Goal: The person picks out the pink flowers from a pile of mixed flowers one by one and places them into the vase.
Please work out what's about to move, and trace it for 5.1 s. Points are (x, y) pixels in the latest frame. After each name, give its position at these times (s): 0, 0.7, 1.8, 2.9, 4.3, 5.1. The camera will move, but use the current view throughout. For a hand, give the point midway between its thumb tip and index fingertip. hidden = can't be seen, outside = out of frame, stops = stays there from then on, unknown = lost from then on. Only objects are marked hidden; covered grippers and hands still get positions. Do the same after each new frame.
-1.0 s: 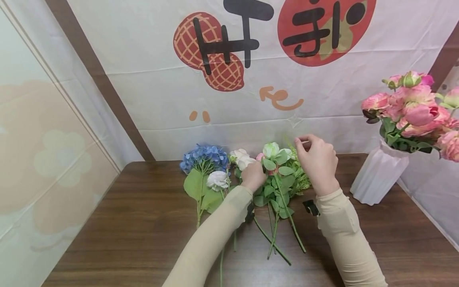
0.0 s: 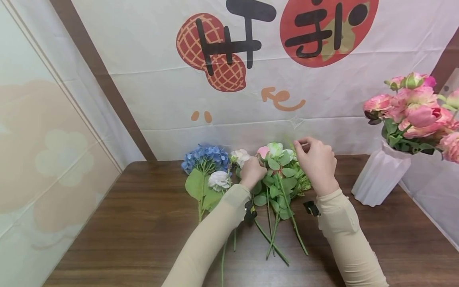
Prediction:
light pink rosebud stem: (263, 154) (264, 148) (262, 129) (222, 113) (221, 125) (243, 111)
left hand: (251, 171) (256, 163) (254, 143) (226, 126) (230, 133) (214, 141)
right hand: (286, 142) (282, 144) (282, 143) (262, 138) (248, 148) (267, 137)

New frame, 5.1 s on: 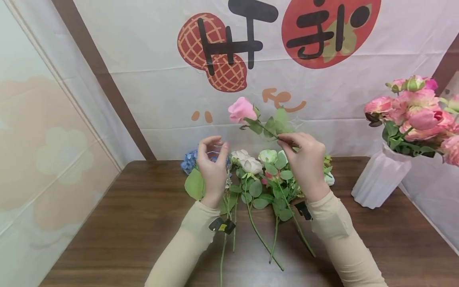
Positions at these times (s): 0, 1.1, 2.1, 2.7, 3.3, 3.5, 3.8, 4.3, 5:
light pink rosebud stem: (244, 112) (279, 91) (305, 67) (332, 57) (372, 52) (376, 53) (406, 42) (395, 55) (391, 86)
left hand: (215, 141) (190, 156) (174, 165) (172, 164) unknown
right hand: (268, 138) (303, 116) (329, 97) (349, 93) (374, 93) (378, 95) (392, 92) (392, 105) (390, 128)

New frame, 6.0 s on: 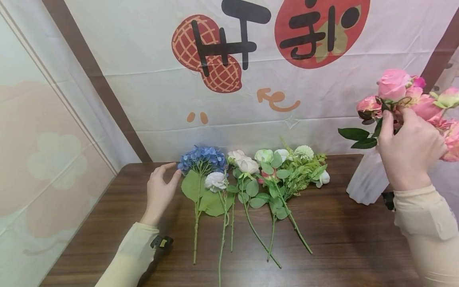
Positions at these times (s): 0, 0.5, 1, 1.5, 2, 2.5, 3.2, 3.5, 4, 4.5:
light pink rosebud stem: (393, 88) (392, 88) (394, 95) (396, 98) (396, 99) (400, 99) stops
left hand: (168, 166) (165, 170) (157, 173) (149, 174) (148, 175) (153, 173) (179, 161) (195, 157) (226, 162) (252, 179)
right hand: (383, 113) (388, 108) (388, 118) (392, 118) (390, 118) (388, 121) (346, 122) (320, 127) (304, 136) (300, 139)

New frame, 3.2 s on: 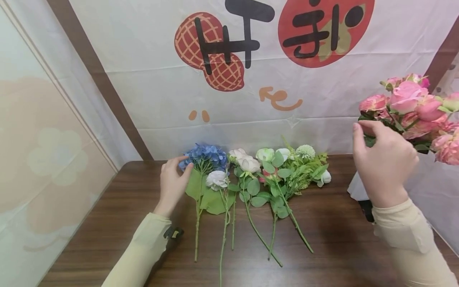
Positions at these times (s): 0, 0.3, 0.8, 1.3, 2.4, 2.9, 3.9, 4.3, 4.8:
open coral-pink rose stem: (265, 175) (265, 175) (265, 175) (265, 175) hidden (265, 169) (263, 160) (260, 157) (256, 150)
left hand: (181, 160) (197, 156) (228, 161) (254, 178) (267, 182) (265, 183) (257, 165) (255, 167) (249, 163)
right hand: (349, 122) (323, 127) (307, 136) (303, 139) (305, 138) (305, 138) (303, 139) stops

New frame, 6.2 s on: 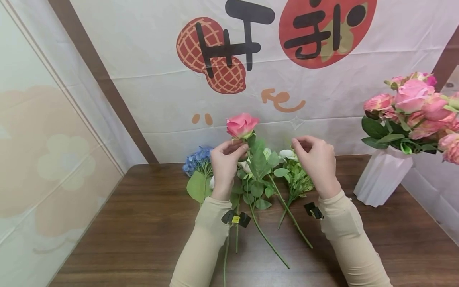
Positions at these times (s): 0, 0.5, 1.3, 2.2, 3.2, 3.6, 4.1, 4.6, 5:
open coral-pink rose stem: (242, 128) (231, 124) (226, 127) (229, 129) (271, 118) (287, 107) (304, 94) (323, 81) (333, 74)
left hand: (236, 142) (231, 138) (233, 140) (236, 141) (210, 155) (190, 161) (178, 167) (165, 171) (161, 171)
right hand: (283, 139) (262, 141) (246, 148) (249, 149) (294, 128) (313, 117) (331, 106) (347, 98) (354, 95)

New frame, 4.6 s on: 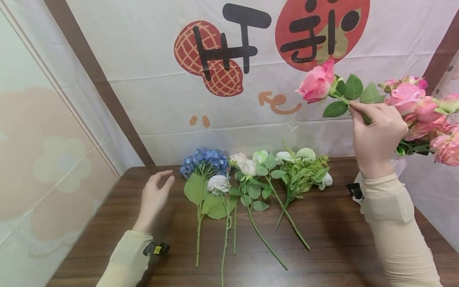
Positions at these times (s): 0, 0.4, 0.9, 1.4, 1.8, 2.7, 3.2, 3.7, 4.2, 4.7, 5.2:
open coral-pink rose stem: (318, 84) (328, 78) (347, 65) (367, 59) (364, 63) (377, 86) (396, 88) (396, 82) (425, 75) (404, 81) (423, 78)
right hand: (342, 101) (349, 98) (360, 92) (372, 91) (375, 92) (380, 109) (388, 114) (393, 113) (399, 107) stops

